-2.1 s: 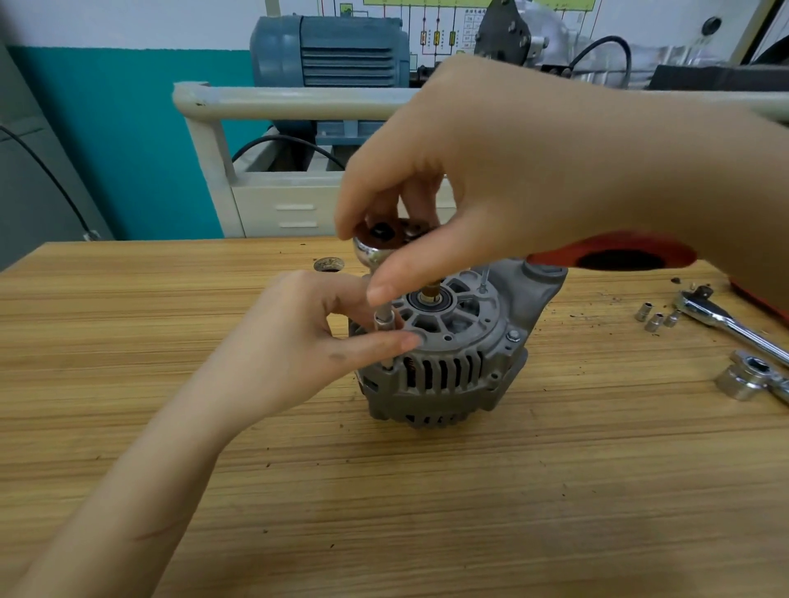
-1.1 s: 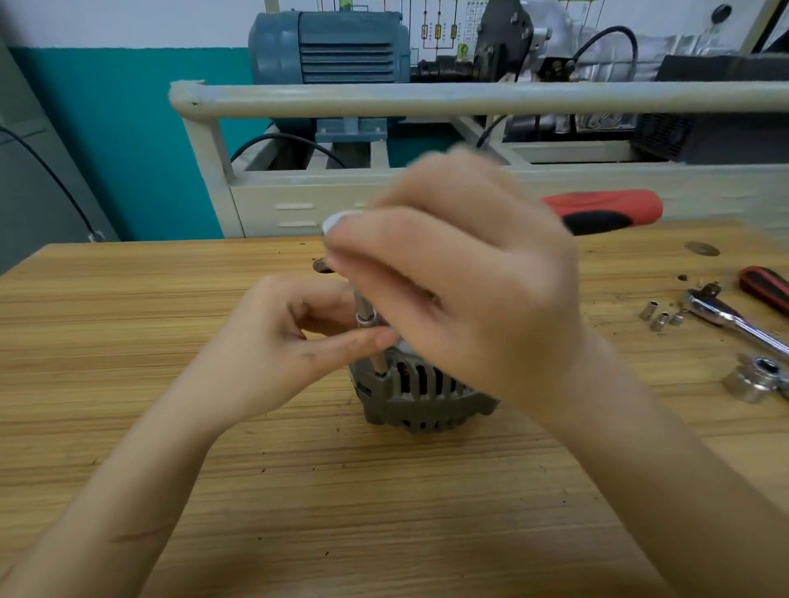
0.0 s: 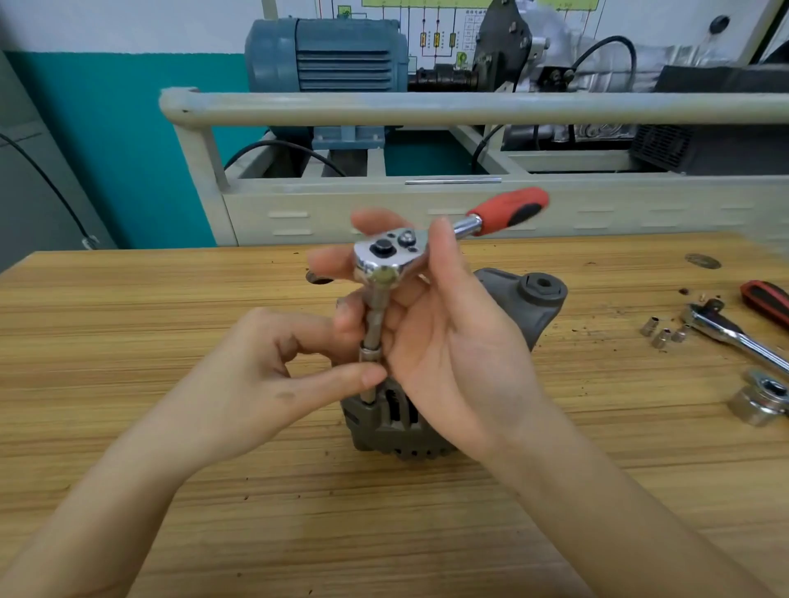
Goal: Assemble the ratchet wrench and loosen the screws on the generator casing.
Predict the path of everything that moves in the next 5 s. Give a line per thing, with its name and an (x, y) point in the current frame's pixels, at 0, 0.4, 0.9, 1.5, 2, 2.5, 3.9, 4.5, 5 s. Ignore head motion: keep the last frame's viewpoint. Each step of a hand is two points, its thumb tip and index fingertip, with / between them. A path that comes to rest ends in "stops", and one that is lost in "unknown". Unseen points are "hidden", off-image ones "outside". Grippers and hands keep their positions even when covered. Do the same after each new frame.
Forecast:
red-handled ratchet wrench with extension and socket: (425, 240) (441, 256) (465, 287) (464, 274) (463, 264) (445, 236) (471, 258) (477, 256) (413, 220)
left hand: (387, 375)/(395, 361) (394, 382)/(382, 362) (399, 384)/(410, 354) (401, 385)/(382, 365) (400, 386)/(379, 383) (401, 389)/(385, 372) (400, 380)/(398, 363) (399, 380)/(393, 366) (400, 372)/(410, 349)
right hand: (428, 222)/(343, 220) (398, 239)/(335, 224) (415, 271)/(382, 239) (421, 264)/(378, 240) (428, 264)/(382, 238) (418, 233)/(360, 240) (433, 235)/(391, 229) (455, 231)/(360, 228) (408, 225)/(339, 211)

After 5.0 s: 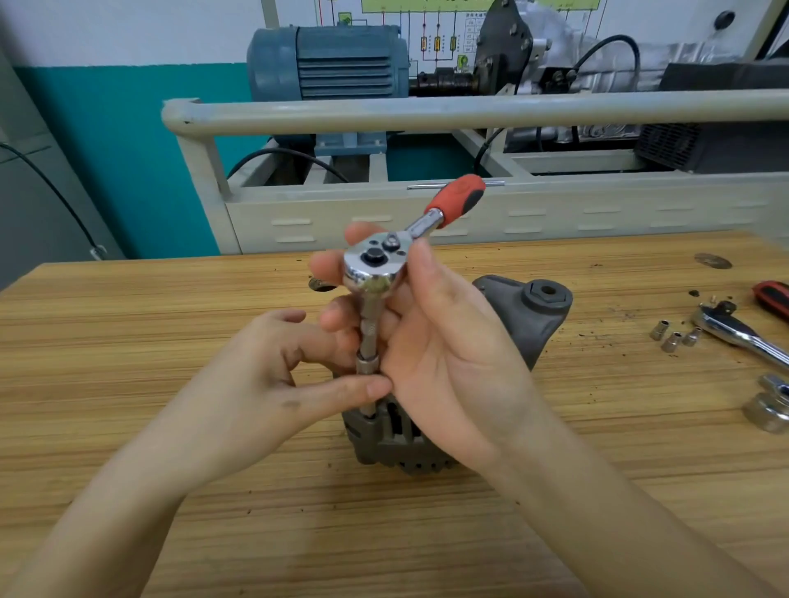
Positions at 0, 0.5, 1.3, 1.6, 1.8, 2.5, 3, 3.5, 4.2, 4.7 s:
red-handled ratchet wrench with extension and socket: (411, 232) (397, 229) (421, 236) (431, 235) (411, 230) (446, 243) (420, 239) (412, 229) (445, 256) (451, 261)
left hand: (400, 388)/(411, 362) (401, 396)/(412, 359) (408, 400)/(404, 374) (408, 397)/(414, 370) (402, 402)/(415, 379) (407, 400)/(399, 385) (409, 396)/(405, 382) (413, 393)/(419, 381) (404, 398)/(412, 379) (408, 400)/(400, 364)
right hand: (404, 238)/(334, 225) (389, 236)/(324, 235) (401, 246)/(346, 238) (400, 236)/(346, 238) (420, 229)/(343, 236) (401, 230)/(367, 241) (430, 228)/(356, 242) (429, 209)/(330, 229) (393, 249)/(334, 232) (402, 271)/(353, 246)

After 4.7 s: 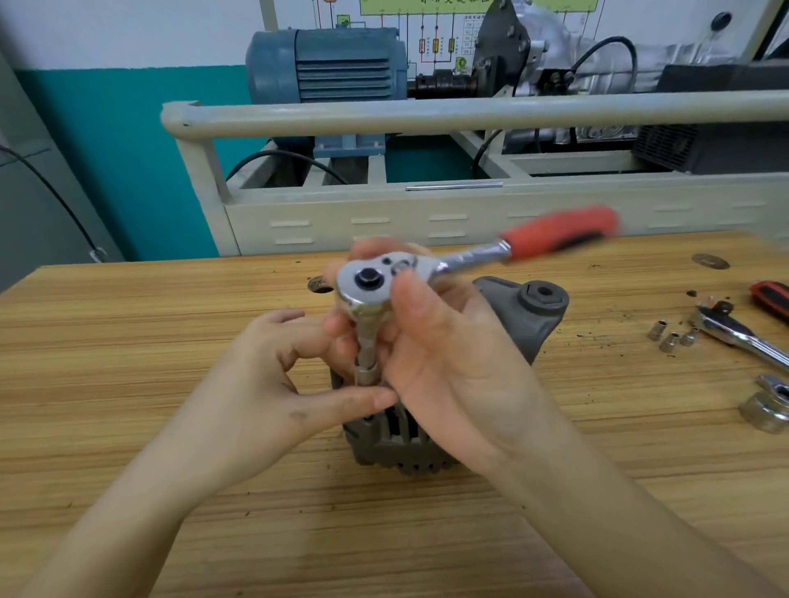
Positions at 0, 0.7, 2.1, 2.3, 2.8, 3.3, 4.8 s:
red-handled ratchet wrench with extension and socket: (446, 264) (408, 225) (439, 241) (452, 262) (464, 268) (452, 255) (401, 228)
left hand: (404, 402)/(397, 366) (396, 394)/(407, 373) (401, 402)/(398, 377) (404, 404)/(398, 367) (405, 399)/(392, 374) (404, 401)/(393, 384) (398, 405)/(394, 390)
right hand: (396, 274)/(347, 249) (414, 224)/(334, 236) (406, 231)/(340, 251) (400, 245)/(335, 256) (417, 259)/(363, 247) (412, 250)/(352, 249) (444, 222)/(347, 259)

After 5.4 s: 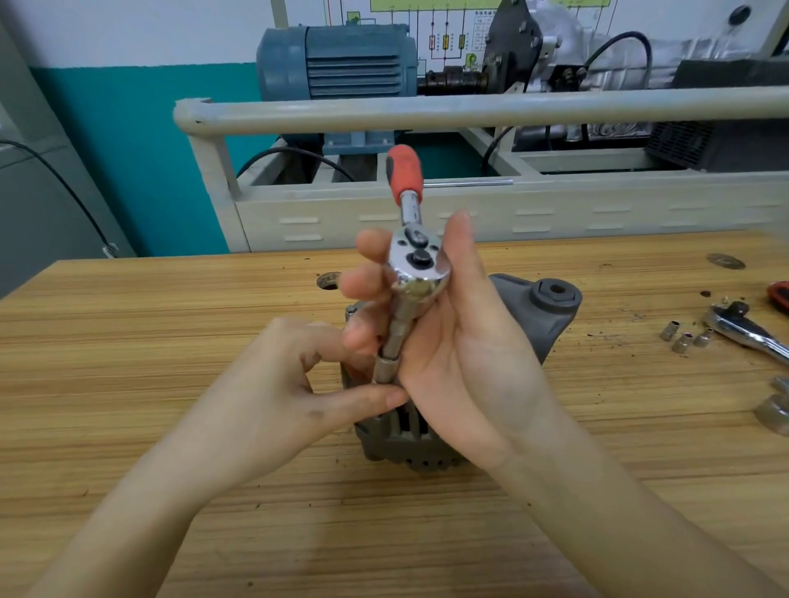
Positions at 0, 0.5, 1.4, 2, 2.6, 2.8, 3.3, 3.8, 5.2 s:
red-handled ratchet wrench with extension and socket: (413, 224) (417, 222) (474, 264) (468, 246) (432, 236) (428, 225) (419, 221) (413, 220) (486, 242)
left hand: (420, 401)/(420, 374) (420, 399)/(418, 370) (424, 394)/(417, 379) (419, 394)/(398, 381) (414, 392)/(402, 381) (409, 398)/(402, 384) (413, 396)/(407, 389) (418, 394)/(409, 381) (418, 401)/(415, 342)
right hand: (451, 217)/(348, 245) (442, 210)/(351, 232) (433, 247)/(391, 232) (427, 231)/(386, 230) (432, 211)/(369, 224) (435, 211)/(360, 230) (447, 216)/(361, 231) (444, 212)/(360, 237) (457, 215)/(407, 233)

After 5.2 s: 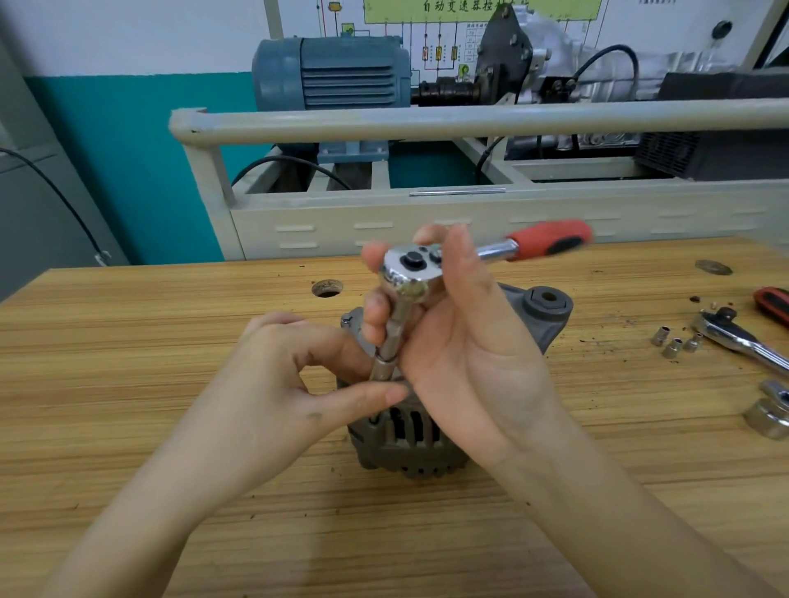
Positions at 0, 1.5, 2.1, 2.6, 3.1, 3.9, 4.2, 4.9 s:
red-handled ratchet wrench with extension and socket: (478, 253) (452, 273) (438, 258) (444, 252) (442, 247) (435, 231) (449, 256) (405, 229)
left hand: (413, 410)/(410, 351) (398, 396)/(406, 350) (403, 404)/(422, 340) (410, 405)/(412, 332) (414, 407)/(410, 338) (407, 410)/(410, 369) (416, 403)/(427, 334) (403, 409)/(407, 365)
right hand: (449, 228)/(401, 245) (372, 285)/(375, 232) (377, 264)/(355, 243) (399, 248)/(365, 253) (402, 249)/(354, 257) (428, 236)/(349, 242) (390, 258)/(365, 254) (434, 230)/(354, 247)

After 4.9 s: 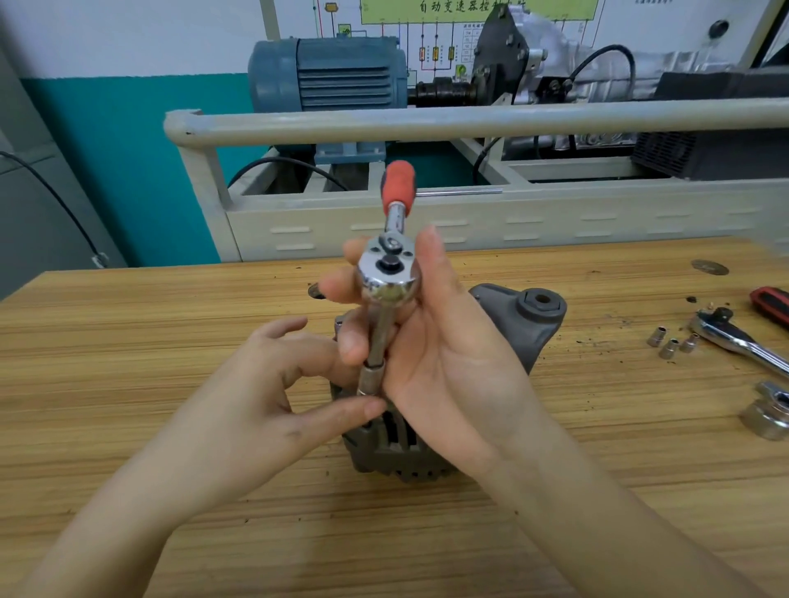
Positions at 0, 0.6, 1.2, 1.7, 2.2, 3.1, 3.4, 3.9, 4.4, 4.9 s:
red-handled ratchet wrench with extension and socket: (393, 233) (408, 233) (391, 242) (429, 236) (426, 232) (405, 234) (465, 280) (467, 280) (462, 277) (450, 259)
left hand: (392, 415)/(399, 370) (393, 416)/(387, 401) (396, 410)/(398, 369) (388, 407)/(385, 401) (398, 409)/(393, 405) (393, 402)/(412, 381) (401, 421)/(380, 408) (400, 409)/(389, 369) (400, 411)/(388, 401) (395, 415)/(387, 405)
right hand: (421, 235)/(340, 252) (409, 228)/(337, 246) (388, 232)/(321, 254) (402, 234)/(343, 231) (409, 232)/(346, 237) (402, 234)/(331, 243) (409, 285)/(379, 253) (405, 272)/(372, 249) (405, 275)/(368, 253) (409, 266)/(361, 257)

